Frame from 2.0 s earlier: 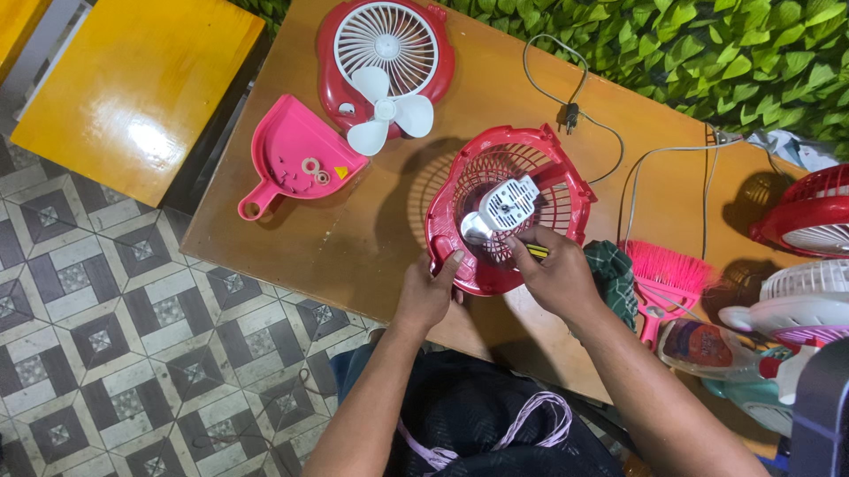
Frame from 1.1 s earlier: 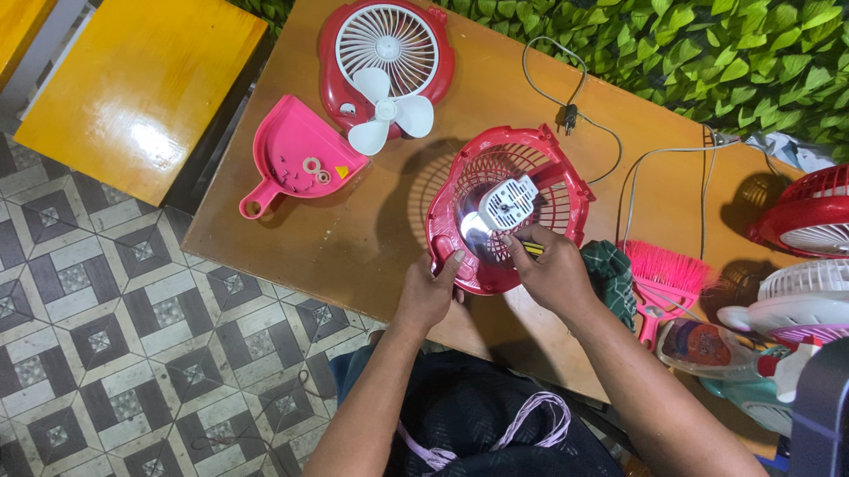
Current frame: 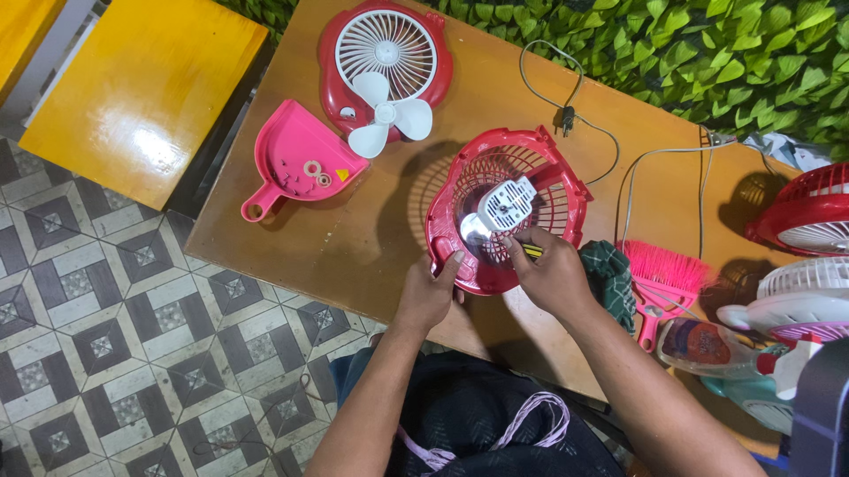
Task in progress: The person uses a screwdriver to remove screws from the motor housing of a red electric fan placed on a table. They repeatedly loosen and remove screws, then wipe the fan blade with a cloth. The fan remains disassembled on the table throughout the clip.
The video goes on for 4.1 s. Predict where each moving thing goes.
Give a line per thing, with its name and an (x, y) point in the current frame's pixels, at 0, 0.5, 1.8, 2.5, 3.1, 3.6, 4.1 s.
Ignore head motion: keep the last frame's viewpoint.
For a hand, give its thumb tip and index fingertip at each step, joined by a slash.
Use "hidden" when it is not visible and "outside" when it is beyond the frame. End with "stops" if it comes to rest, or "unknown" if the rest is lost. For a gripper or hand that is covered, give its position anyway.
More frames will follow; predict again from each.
yellow and black screwdriver: (521, 246) (519, 246) (494, 233) (491, 233) (618, 297) (578, 314) (575, 310)
left hand: (462, 253)/(464, 268) (462, 253)/(464, 269) (458, 254)/(459, 271) (457, 248)/(438, 241) (489, 229)/(483, 225) (485, 233)/(478, 235) (484, 236)/(478, 233)
right hand: (507, 242)/(515, 240) (503, 241)/(511, 242) (508, 255)/(509, 247) (515, 244)/(499, 233) (610, 294)/(620, 283) (574, 321)/(580, 309) (571, 317)/(576, 306)

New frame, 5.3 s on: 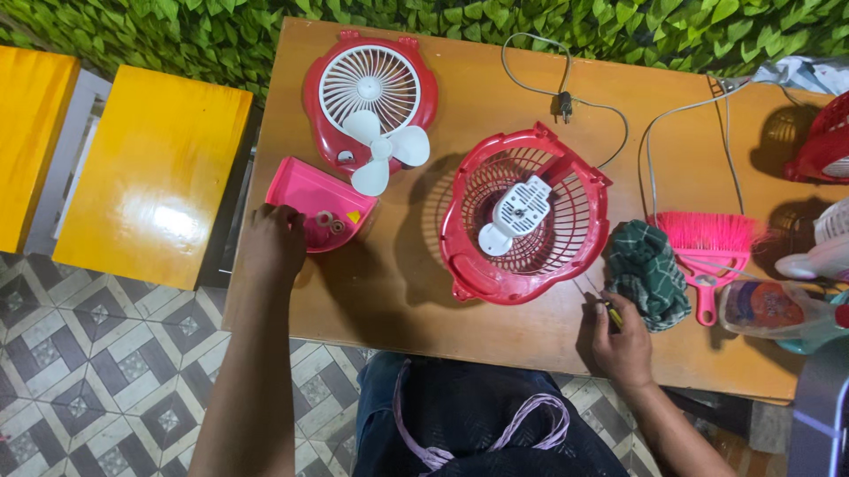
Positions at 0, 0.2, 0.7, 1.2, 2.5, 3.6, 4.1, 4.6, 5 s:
red fan cage with white motor: (525, 215) (525, 215) (525, 215) (525, 215) (525, 215) (537, 218) stops
yellow and black screwdriver: (606, 306) (606, 309) (604, 308) (609, 310) (571, 230) (500, 235) stops
left hand: (302, 216)/(293, 216) (301, 213)/(292, 216) (289, 227)/(290, 222) (293, 211)/(293, 208) (532, 250)/(530, 248) (463, 257)/(468, 270) (463, 254)/(468, 257) (462, 257)/(467, 258) (464, 258)/(464, 268)
right hand: (599, 307)/(606, 295) (599, 310)/(607, 298) (596, 308)/(604, 297) (598, 309)/(607, 299) (572, 245)/(562, 224) (498, 247)/(502, 241) stops

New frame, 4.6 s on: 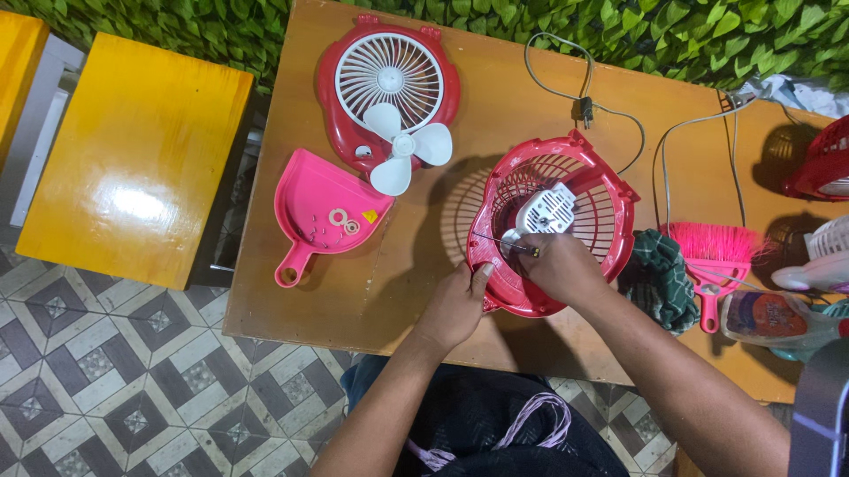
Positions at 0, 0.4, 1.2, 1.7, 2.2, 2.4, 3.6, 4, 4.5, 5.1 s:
yellow and black screwdriver: (517, 246) (518, 241) (582, 243) (586, 248) (583, 247) (581, 248) (559, 253) (547, 243) stops
right hand: (519, 257)/(518, 243) (520, 254)/(519, 240) (587, 242)/(587, 236) (581, 251)/(582, 246) (579, 249)/(580, 244) (575, 250)/(580, 244) (552, 259)/(561, 247) (549, 245)/(573, 222) (547, 248)/(549, 245) (572, 272)/(548, 261)

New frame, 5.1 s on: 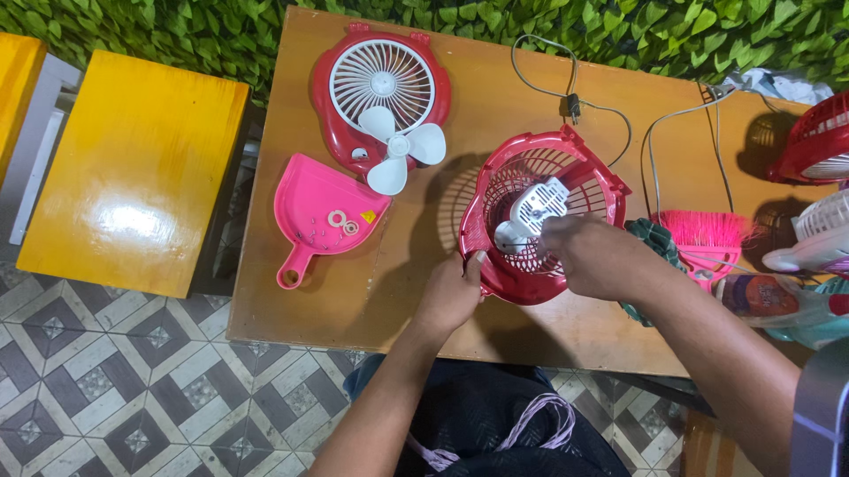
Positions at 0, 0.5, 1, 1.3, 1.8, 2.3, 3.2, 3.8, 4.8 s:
red fan cage with white motor: (543, 216) (546, 212) (531, 215) (527, 217) (526, 218) (526, 215) (537, 212) (529, 208) (536, 206)
yellow and black screwdriver: (537, 237) (552, 240) (640, 242) (609, 228) (610, 239) (609, 239) (603, 242) (524, 212) (532, 209)
left hand: (480, 252)/(478, 267) (506, 256)/(502, 220) (504, 236)/(502, 240) (499, 245)/(498, 245) (494, 241)/(494, 243) (496, 239)/(500, 239) (486, 222)/(475, 221) (446, 237)/(442, 241) (453, 216)/(449, 221)
right hand: (566, 258)/(543, 250) (550, 249)/(551, 236) (636, 251)/(639, 246) (601, 234)/(596, 229) (591, 235)/(587, 237) (591, 236)/(584, 236) (586, 241)/(595, 241) (536, 237)/(521, 190) (537, 237)/(529, 188)

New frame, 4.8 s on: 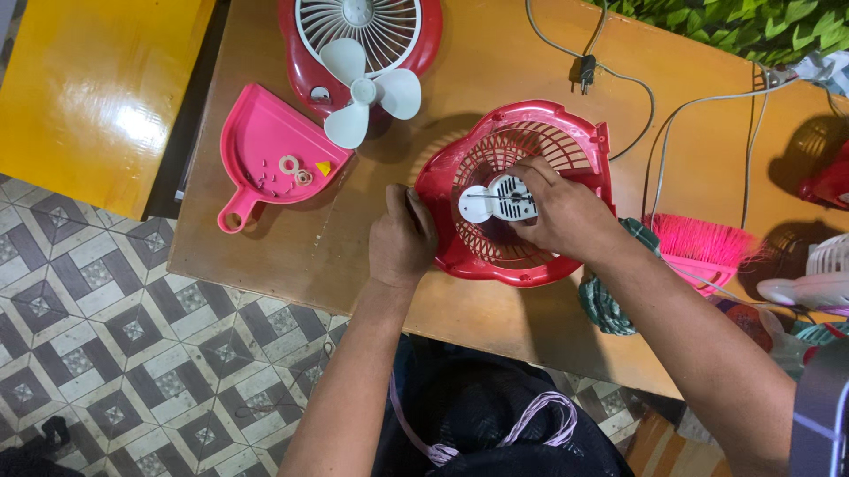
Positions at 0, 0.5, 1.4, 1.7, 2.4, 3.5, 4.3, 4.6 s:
yellow and black screwdriver: (512, 196) (512, 194) (537, 179) (552, 185) (572, 208) (563, 215) (544, 221) (532, 219)
left hand: (417, 194)/(411, 197) (426, 206)/(417, 194) (501, 208)/(501, 194) (458, 187)/(442, 151) (438, 206)/(396, 169) (451, 239)/(460, 202) (483, 223)/(482, 234) (484, 222)/(482, 225)
right hand: (513, 228)/(512, 171) (513, 232)/(512, 173) (522, 204)/(516, 201) (524, 201)/(527, 205) (544, 219)/(543, 214) (536, 217)/(537, 209) (522, 228)/(518, 224) (527, 232)/(515, 220)

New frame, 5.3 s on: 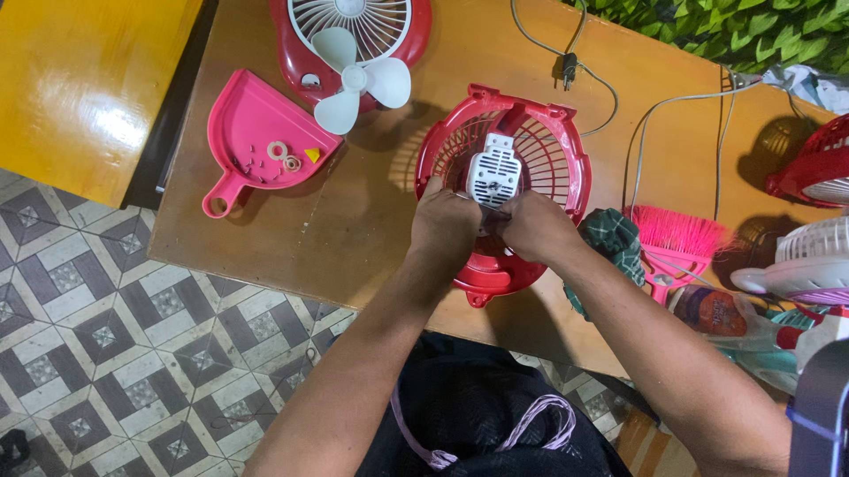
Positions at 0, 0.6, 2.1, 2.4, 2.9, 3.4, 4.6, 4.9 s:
yellow and black screwdriver: (503, 216) hidden hidden hidden hidden (551, 194) (544, 205) (544, 205)
right hand: (494, 231)/(497, 226) (496, 231)/(486, 218) (482, 245)/(495, 228) (481, 246)/(499, 229) (480, 241)/(493, 219) (553, 206)/(549, 191) (532, 210)/(538, 207) (530, 211)/(537, 210)

